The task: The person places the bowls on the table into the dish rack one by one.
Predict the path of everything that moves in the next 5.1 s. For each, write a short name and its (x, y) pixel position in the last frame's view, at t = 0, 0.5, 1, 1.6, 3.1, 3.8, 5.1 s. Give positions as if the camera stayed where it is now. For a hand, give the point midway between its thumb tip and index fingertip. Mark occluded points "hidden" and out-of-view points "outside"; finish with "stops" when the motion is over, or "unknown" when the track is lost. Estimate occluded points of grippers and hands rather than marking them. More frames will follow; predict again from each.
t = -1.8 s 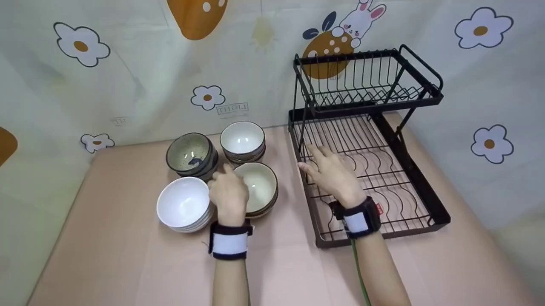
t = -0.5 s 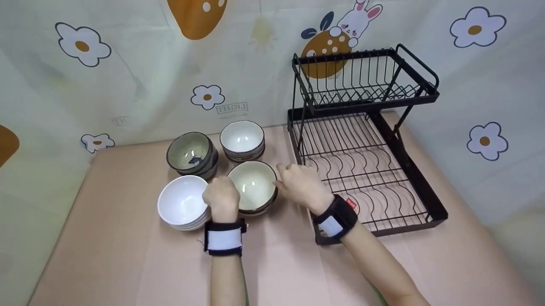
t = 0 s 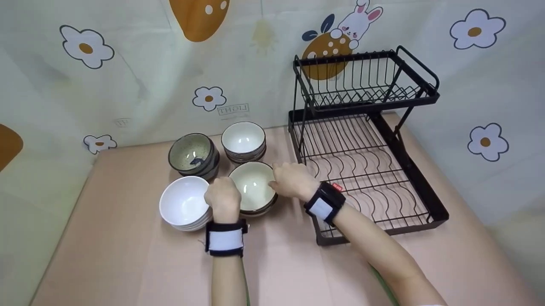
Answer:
cream ceramic bowl with dark rim: (253, 185) (252, 185) (252, 182) (270, 168) (304, 156) (309, 152) (311, 159)
left hand: (224, 190) (224, 190) (226, 190) (240, 174) (291, 160) (301, 180) (306, 165)
right hand: (268, 176) (271, 178) (273, 175) (291, 161) (324, 149) (331, 145) (304, 165)

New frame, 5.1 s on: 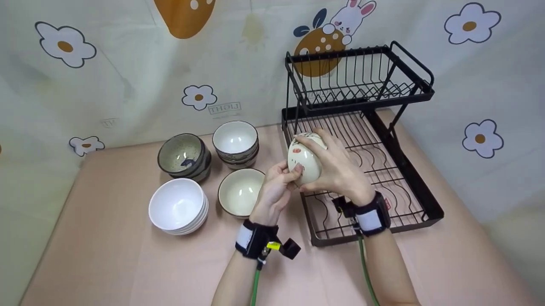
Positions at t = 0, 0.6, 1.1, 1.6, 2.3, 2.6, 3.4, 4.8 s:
cream ceramic bowl with dark rim: (305, 159) (306, 158) (312, 157) (324, 149) (329, 135) (319, 127) (310, 131) (310, 134)
left hand: (299, 165) (296, 161) (301, 158) (311, 161) (298, 177) (296, 188) stops
right hand: (297, 165) (298, 164) (305, 161) (319, 153) (326, 138) (319, 129) (304, 131) (300, 134)

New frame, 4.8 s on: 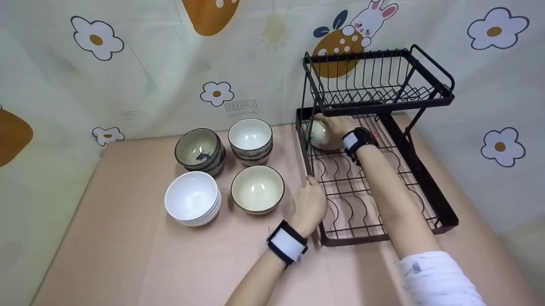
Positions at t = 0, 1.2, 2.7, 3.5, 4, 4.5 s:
left hand: (308, 186) (308, 186) (314, 220) (232, 185) (237, 188) (237, 189)
right hand: (313, 134) (311, 127) (309, 195) (316, 202) stops

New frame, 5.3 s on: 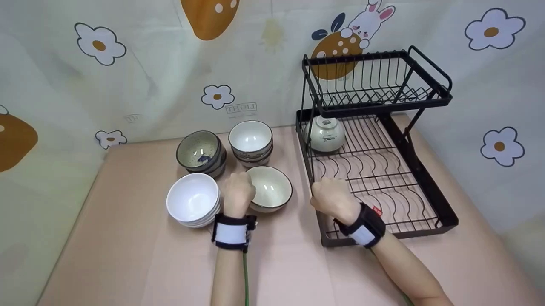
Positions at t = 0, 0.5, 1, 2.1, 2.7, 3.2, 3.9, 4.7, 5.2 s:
cream ceramic bowl with dark rim: (267, 189) (267, 180) (275, 172) (297, 161) (299, 157) (306, 157) (309, 156) (323, 151) (342, 155)
left hand: (242, 191) (245, 189) (251, 185) (282, 177) (296, 178) (305, 183) (308, 182) (310, 179) (315, 184)
right hand: (317, 201) (317, 202) (309, 189) (302, 164) (295, 168) (302, 163) (305, 162) (320, 155) (338, 158)

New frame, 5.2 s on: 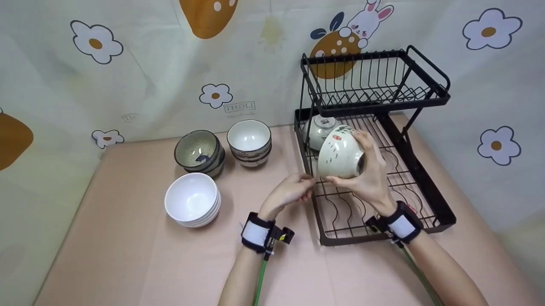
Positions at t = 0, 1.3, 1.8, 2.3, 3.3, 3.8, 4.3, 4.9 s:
cream ceramic bowl with dark rim: (341, 155) (360, 136) stops
left hand: (314, 183) (311, 197) stops
right hand: (337, 157) (357, 140) (358, 134) (359, 129) (357, 126) stops

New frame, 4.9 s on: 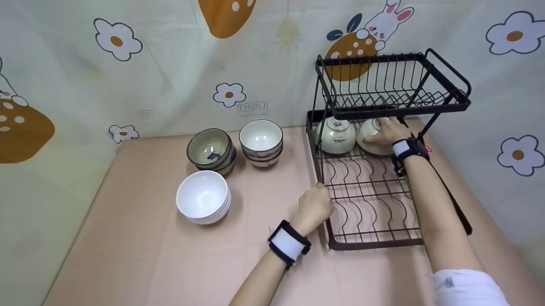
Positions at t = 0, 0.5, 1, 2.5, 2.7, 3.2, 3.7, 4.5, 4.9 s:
left hand: (320, 200) (321, 199) (321, 201) (322, 201) (322, 202) (322, 203) (322, 207) (282, 175) (255, 162)
right hand: (367, 131) (367, 130) (363, 128) (320, 184) stops

